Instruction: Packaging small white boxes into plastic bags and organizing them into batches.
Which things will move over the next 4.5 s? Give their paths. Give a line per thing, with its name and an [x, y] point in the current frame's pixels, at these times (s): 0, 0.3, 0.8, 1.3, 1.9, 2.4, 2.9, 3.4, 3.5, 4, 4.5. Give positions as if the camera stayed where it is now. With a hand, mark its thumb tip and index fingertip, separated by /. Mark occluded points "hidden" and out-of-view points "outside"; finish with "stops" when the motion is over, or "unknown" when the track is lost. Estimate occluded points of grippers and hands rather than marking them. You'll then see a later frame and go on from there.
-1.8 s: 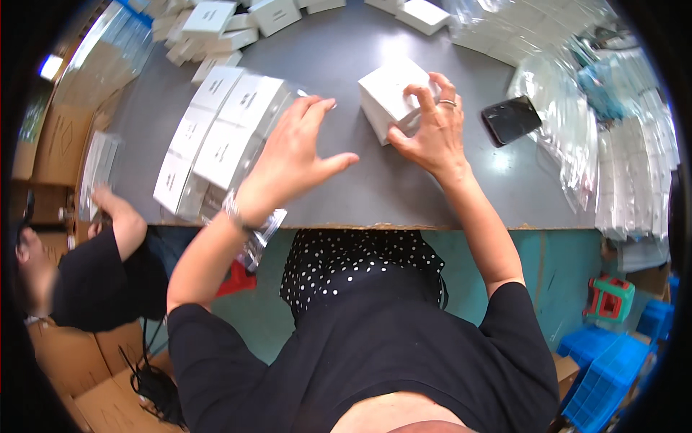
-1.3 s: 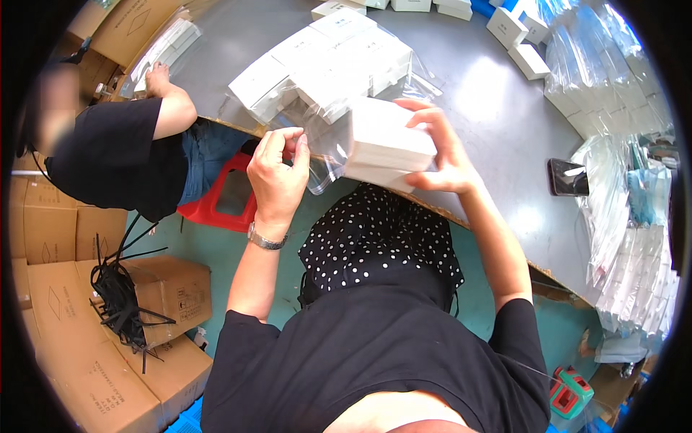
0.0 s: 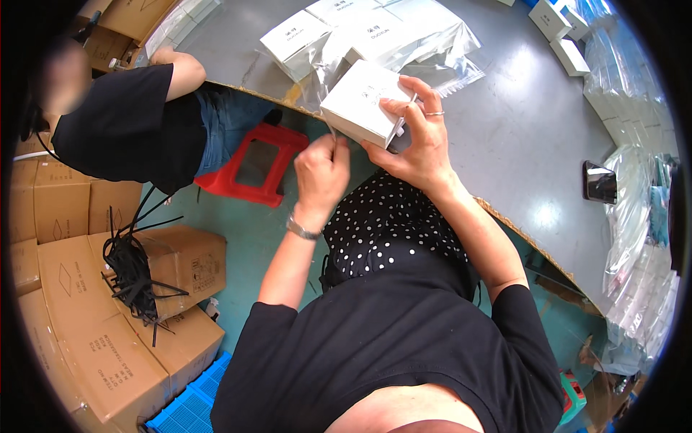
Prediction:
clear plastic bag of white boxes: [368, 52] [371, 52] [350, 48] [341, 50] [340, 52] [349, 50] [349, 41] [346, 38] [343, 42] [385, 60] [401, 43]
small white box: [368, 117] [361, 113] [331, 109] [318, 95] hidden hidden hidden hidden hidden hidden hidden
small white box: [368, 97] [359, 95] [329, 92] [313, 80] [303, 68] hidden hidden hidden hidden [318, 63] hidden
left hand: [344, 140]/[341, 150] [347, 146]/[348, 157] [321, 137]/[321, 149] [313, 132]/[306, 147] [282, 132]/[282, 139] [357, 67]/[353, 26] [329, 71]/[347, 34] [389, 61]/[381, 13] [383, 61]/[378, 16] [296, 156]/[309, 130] [236, 8]/[244, 16]
right hand: [372, 141]/[383, 103] [384, 147]/[395, 113] [352, 143]/[363, 139] [316, 126]/[330, 127] [374, 134]/[363, 122] [385, 123]/[390, 117] [509, 311]/[511, 309] [459, 79]/[447, 73] [455, 82]/[448, 78] [500, 143]/[489, 132] [553, 19]/[544, 24]

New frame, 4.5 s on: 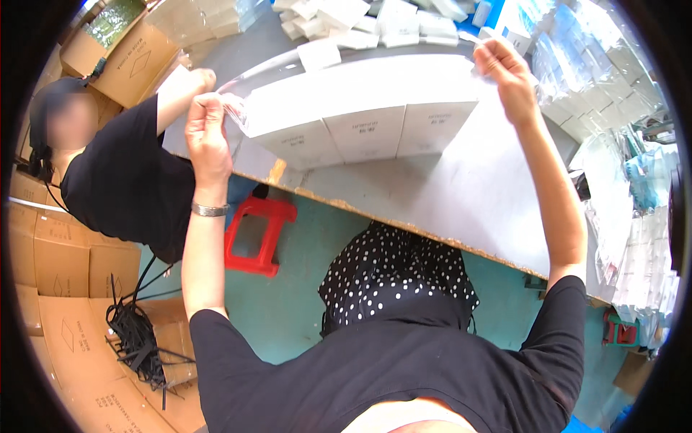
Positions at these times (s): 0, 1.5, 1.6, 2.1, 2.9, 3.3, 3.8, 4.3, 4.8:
clear plastic bag of white boxes: [357, 114] [545, 118] [607, 67] hidden hidden hidden hidden hidden hidden
clear plastic bag: hidden hidden hidden hidden [603, 196] [568, 116] [395, 170] [383, 162] [383, 142]
small white box: [491, 48] [491, 48] [491, 48] [491, 48] [491, 48] [491, 48] [491, 48] [491, 48] [456, 80]
small white box: [516, 77] [516, 77] [516, 77] [516, 77] [516, 77] [516, 77] [516, 77] [516, 77] [514, 137]
left hand: [217, 103]/[224, 110] [359, 111]/[385, 64] [464, 75]/[466, 39] [432, 158]/[434, 143] [423, 150]/[431, 146] [467, 150]/[465, 140] [323, 189]/[317, 183] [303, 188]/[282, 182] [451, 100]/[438, 58]
right hand: [479, 53]/[472, 60] [580, 222]/[602, 170] [664, 200]/[666, 167] unknown

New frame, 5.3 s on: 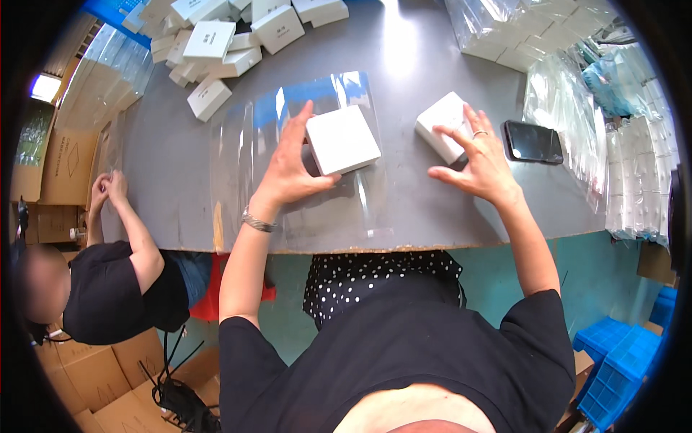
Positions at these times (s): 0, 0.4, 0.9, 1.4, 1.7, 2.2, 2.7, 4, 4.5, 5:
clear plastic bag: [297, 162] [297, 162] [315, 163] [287, 176] [302, 189] [344, 171] [344, 176] [333, 197] [302, 182] [309, 191]
small white box: [343, 141] [380, 189] [412, 171] [466, 107] [466, 107] [466, 107] [466, 107] [398, 213] [326, 162] [299, 130]
small white box: [447, 127] [394, 166] [431, 142] [468, 84] [468, 84] [468, 84] [468, 84] [401, 193] [327, 143] [295, 113]
left hand: [336, 174]/[310, 100] [367, 210]/[347, 116] [353, 211]/[340, 163] [346, 191]/[303, 159] [325, 204]/[313, 192] [325, 189]/[320, 191] [310, 239]/[316, 207] [318, 223]/[326, 176] [329, 250]/[342, 231] [315, 265]/[323, 240]
right hand: [441, 169]/[437, 129] [415, 201]/[398, 160] [443, 173]/[430, 139] [399, 198]/[382, 168] [392, 221]/[375, 200] [341, 191]/[328, 165] [323, 163]/[325, 114] [409, 226]/[402, 184] [332, 179]/[329, 124] [302, 155]/[303, 101]

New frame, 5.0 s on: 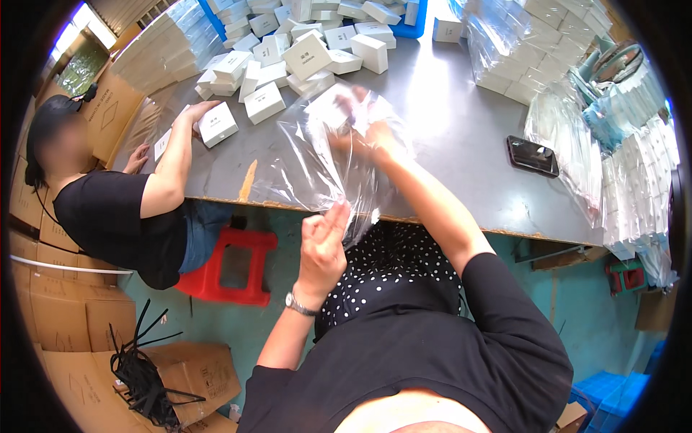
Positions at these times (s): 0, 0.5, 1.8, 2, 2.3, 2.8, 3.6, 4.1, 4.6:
clear plastic bag: [335, 162] [314, 169] [329, 153] [329, 153] [329, 153] [310, 165] [306, 150] [300, 157] [300, 157]
small white box: [333, 123] [306, 126] [314, 108] stops
small white box: [333, 108] [308, 111] [315, 103] stops
small white box: [264, 103] [264, 103] [287, 64] [288, 89] [350, 134] [365, 235] [288, 147] [284, 154] [284, 154]
small white box: [370, 53] [370, 53] [395, 95] [407, 81] [378, 105] [365, 202] [279, 133] [275, 130] [275, 130]
small white box: hidden hidden hidden hidden [253, 111] [253, 111] [253, 111] [246, 113] [233, 105]
small white box: hidden hidden [327, 65] [327, 65] [327, 65] [327, 65] [327, 65] [327, 65] [373, 86]
left hand: [326, 236]/[340, 203] [319, 253]/[330, 221] [297, 79]/[277, 51] [305, 116]/[281, 73] [372, 167]/[328, 90] [292, 179]/[293, 170] [359, 169]/[357, 156] [245, 130]/[236, 114] [234, 112]/[231, 102]
right hand: [331, 145]/[340, 103] [318, 141]/[320, 105] [411, 119]/[395, 88] [411, 95]/[408, 77] [376, 136]/[374, 113] [384, 236]/[370, 181] [308, 156]/[303, 137] [355, 99]/[341, 90] [387, 94]/[380, 73]

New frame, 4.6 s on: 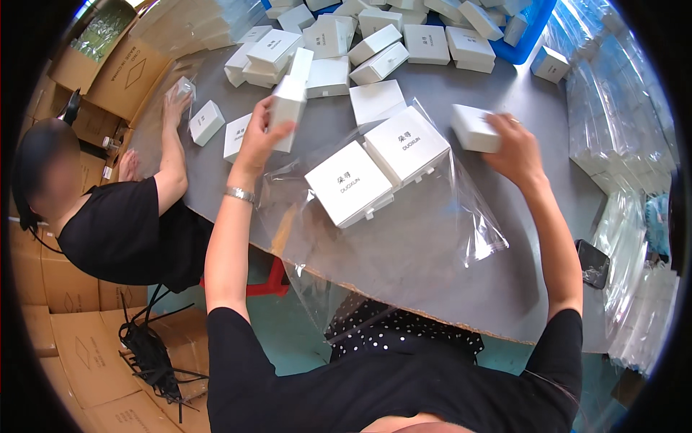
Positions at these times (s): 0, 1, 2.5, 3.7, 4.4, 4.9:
clear plastic bag: [378, 216] [378, 216] [359, 232] [365, 203] stops
small white box: [287, 111] [432, 331] [347, 279] [313, 250] [311, 231] [302, 226]
small white box: [476, 128] [467, 316] [348, 263] [306, 240] [303, 221] [296, 217]
left hand: [288, 124]/[285, 97] [398, 285]/[464, 283] [334, 292]/[314, 285] [330, 283]/[322, 290] [330, 286]/[321, 296] [318, 293]/[310, 302]
right hand: [488, 144]/[489, 114] [450, 337]/[483, 304] [366, 281]/[354, 243] [322, 273]/[347, 235] [330, 240]/[351, 233] [310, 243]/[310, 236]

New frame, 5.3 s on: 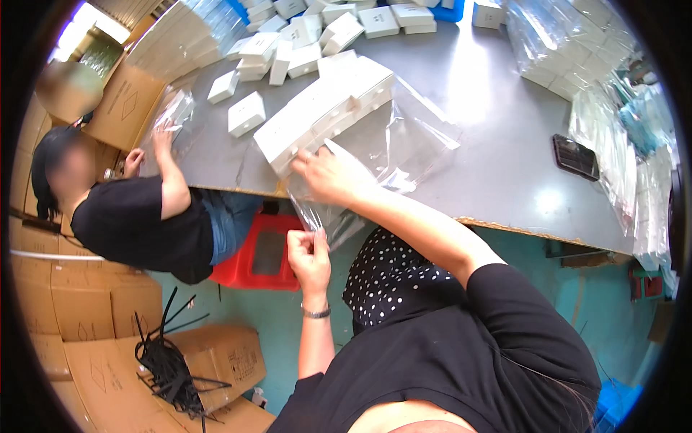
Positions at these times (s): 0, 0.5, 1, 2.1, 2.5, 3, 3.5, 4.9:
small white box: [337, 63] [337, 63] [351, 71] [457, 221] [398, 250] [446, 206] [359, 258] [387, 115]
small white box: [378, 22] [378, 22] [419, 67] [477, 204] [423, 226] [457, 189] [378, 227] [392, 100]
left hand: [323, 230]/[315, 240] [288, 91]/[279, 96] [352, 75]/[329, 69] [357, 189]/[354, 153] [358, 168]/[360, 167] [357, 207]/[349, 174] [325, 163]/[326, 163] [386, 165]/[382, 166]
right hand: [317, 185]/[303, 169] [362, 39]/[336, 22] [426, 88]/[419, 53] [487, 230]/[499, 178] [434, 266]/[421, 206] [461, 223]/[461, 179] [399, 267]/[374, 197] [393, 137]/[388, 102]

